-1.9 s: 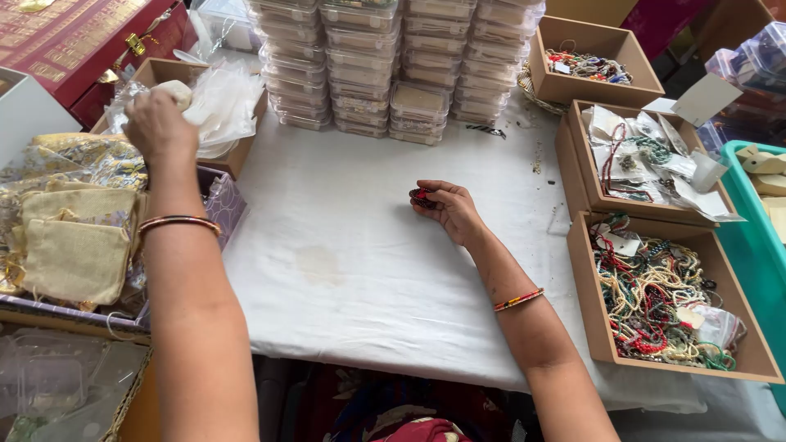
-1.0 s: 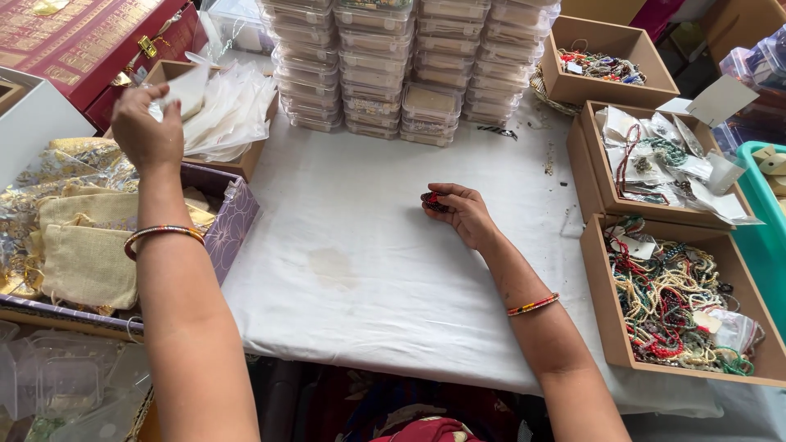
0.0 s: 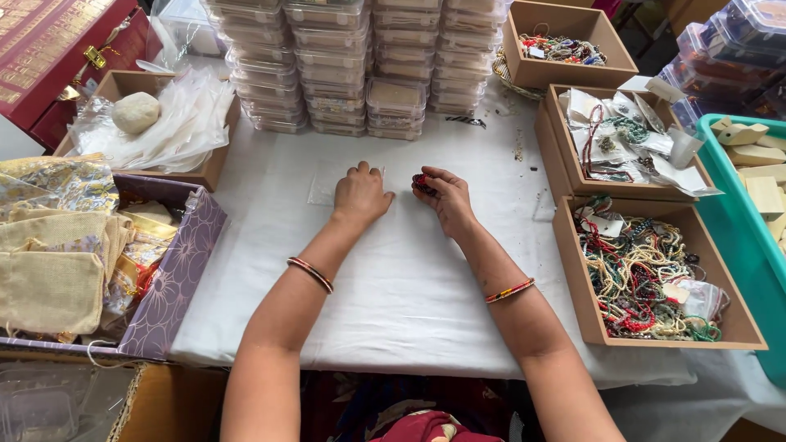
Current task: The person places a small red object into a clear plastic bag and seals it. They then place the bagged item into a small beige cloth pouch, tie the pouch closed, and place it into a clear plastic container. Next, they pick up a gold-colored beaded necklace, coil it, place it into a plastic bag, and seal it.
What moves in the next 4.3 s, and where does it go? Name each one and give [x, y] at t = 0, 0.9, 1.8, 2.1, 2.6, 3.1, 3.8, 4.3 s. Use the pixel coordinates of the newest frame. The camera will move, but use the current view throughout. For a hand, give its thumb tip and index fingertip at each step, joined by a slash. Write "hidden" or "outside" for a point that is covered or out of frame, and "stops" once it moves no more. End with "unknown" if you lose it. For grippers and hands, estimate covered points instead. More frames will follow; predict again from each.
small red and black beaded item: [422, 184] [425, 200] hidden hidden [411, 194] hidden hidden [382, 176]
small clear plastic bag: [341, 187] [404, 201] [366, 208] [364, 203] [356, 193] [400, 184] [410, 183] [403, 180]
left hand: [395, 199]/[375, 178] [423, 227]/[413, 160] [433, 230]/[419, 172] [409, 209]/[410, 173] [391, 197]/[398, 187] [393, 185]/[402, 169] [423, 206]/[408, 161] [388, 176]/[386, 173]
right hand: [429, 178]/[421, 170] [422, 182]/[419, 188] [408, 204]/[419, 203] [405, 202]/[416, 203] [424, 168]/[408, 180] [420, 164]/[422, 153] [437, 168]/[435, 161] [426, 185]/[424, 158]

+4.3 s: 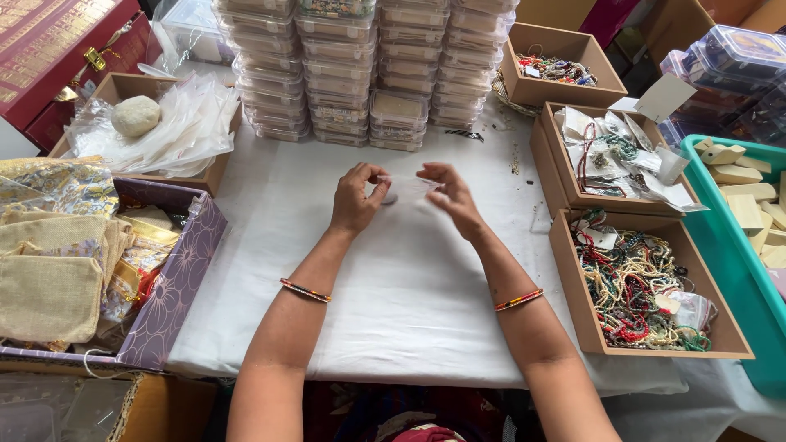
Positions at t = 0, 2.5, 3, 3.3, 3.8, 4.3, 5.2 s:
small red and black beaded item: [383, 183] [393, 203] stops
small clear plastic bag: [403, 188] [404, 204] [399, 204] [405, 206] [402, 201] [398, 203] [399, 207]
beige cloth drawstring pouch: [47, 297] [47, 297] [47, 297] [47, 297] [47, 297] [56, 286] [264, 189]
right hand: [426, 193]/[424, 167] [421, 206]/[428, 196] [419, 207]/[426, 197] [423, 206]/[430, 196] [421, 207]/[426, 198] [417, 207]/[423, 198] [410, 215]/[413, 193]

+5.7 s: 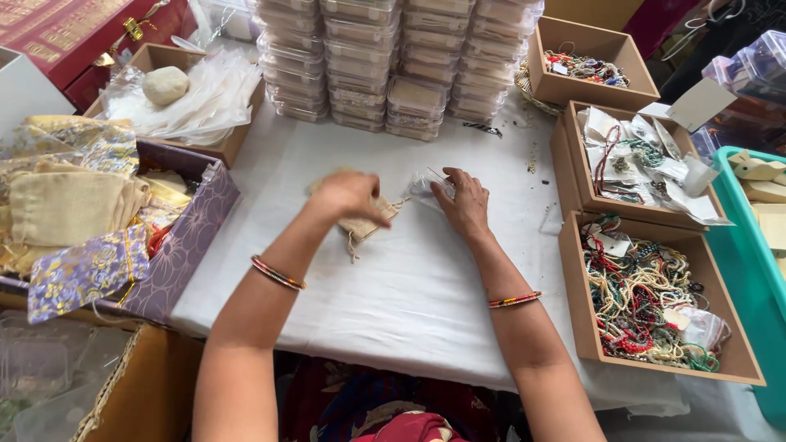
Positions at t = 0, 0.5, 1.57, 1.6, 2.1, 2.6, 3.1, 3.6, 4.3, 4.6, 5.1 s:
small red and black beaded item: [421, 185] [424, 180] [436, 171] [436, 171] hidden hidden hidden hidden hidden hidden hidden
small clear plastic bag: [429, 188] [433, 195] [442, 181] [441, 181] [411, 210] [414, 220] [407, 230] [401, 222] [402, 214] stops
beige cloth drawstring pouch: [354, 206] [353, 195] [382, 163] [381, 168] [384, 173] [382, 179] [394, 177] [391, 172] [393, 171] stops
left hand: [385, 219]/[373, 192] [385, 223]/[380, 205] [391, 187]/[390, 184] [389, 190]/[390, 187] [394, 202]/[406, 181] [397, 206]/[411, 191] [400, 207]/[413, 199] [396, 203]/[405, 194] [387, 204]/[400, 199] [391, 200]/[402, 194] [401, 213]/[413, 191]
right hand: [435, 186]/[446, 171] [430, 185]/[438, 181] [441, 176]/[448, 167] [441, 176]/[448, 167] [408, 202]/[412, 197] [415, 200]/[431, 187] [413, 205]/[431, 194] [412, 204]/[415, 196] [414, 208]/[409, 200] [414, 202]/[412, 195] [418, 202]/[416, 196]

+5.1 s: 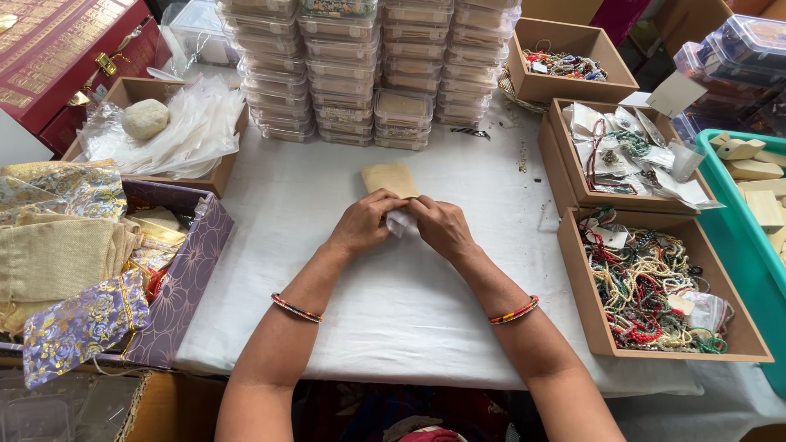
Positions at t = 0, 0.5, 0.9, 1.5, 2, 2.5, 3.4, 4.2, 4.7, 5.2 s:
left hand: [396, 224]/[406, 200] [390, 216]/[397, 204] [382, 215]/[395, 195] [393, 224]/[411, 199] [390, 224]/[414, 205] [390, 216]/[407, 208] [382, 181]/[376, 184] [390, 230]/[384, 215] [370, 230]/[362, 218] [364, 199]/[364, 194]
right hand: [412, 211]/[410, 205] [400, 221]/[399, 213] [411, 225]/[410, 220] [405, 216]/[402, 213] [386, 236]/[385, 216] [383, 230]/[385, 212] [394, 209]/[402, 203] [396, 192]/[389, 177] [418, 226]/[422, 210] [424, 213]/[421, 206]

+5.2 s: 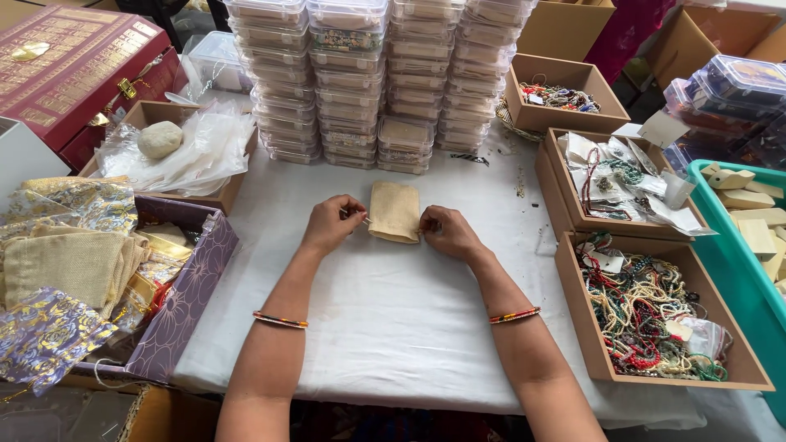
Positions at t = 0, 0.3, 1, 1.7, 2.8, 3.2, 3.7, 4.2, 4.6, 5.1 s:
beige cloth drawstring pouch: [394, 211] [397, 212] [398, 213] [396, 206] [394, 206] [394, 212] [395, 230] [399, 224] [400, 229] [398, 231]
left hand: [366, 219]/[366, 214] [372, 233]/[385, 229] [390, 232]/[396, 221] [387, 226]/[383, 222] [385, 232]/[389, 223] [386, 225]/[386, 205] [375, 242]/[386, 236] [385, 222]/[388, 190] [380, 229]/[390, 196] [385, 228]/[388, 216]
right hand: [424, 233]/[421, 227] [429, 217]/[425, 215] [416, 234]/[414, 229] [399, 241]/[399, 214] [402, 230]/[400, 223] [404, 229]/[399, 203] [407, 240]/[398, 234] [411, 225]/[404, 213] [408, 232]/[409, 208] [411, 223]/[415, 216]

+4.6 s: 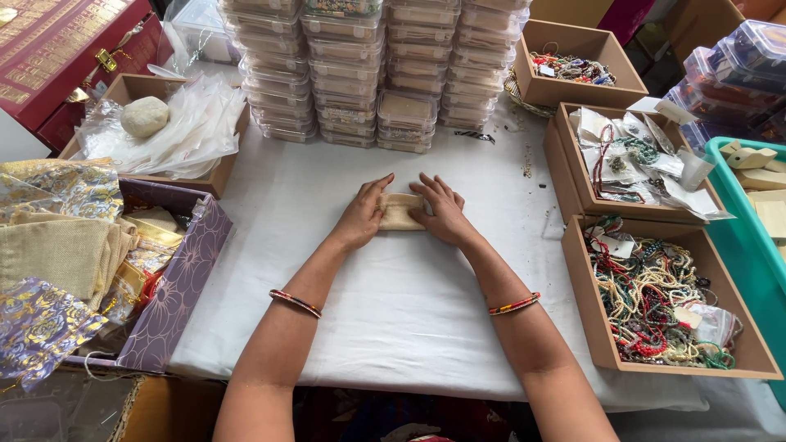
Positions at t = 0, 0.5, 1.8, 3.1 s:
left hand: [380, 211]/[390, 176] [385, 211]/[388, 198] [384, 195]/[390, 175] [386, 191]/[380, 166]
right hand: [409, 214]/[410, 189] [413, 206]/[416, 198] [404, 200]/[406, 195] [398, 201]/[391, 208]

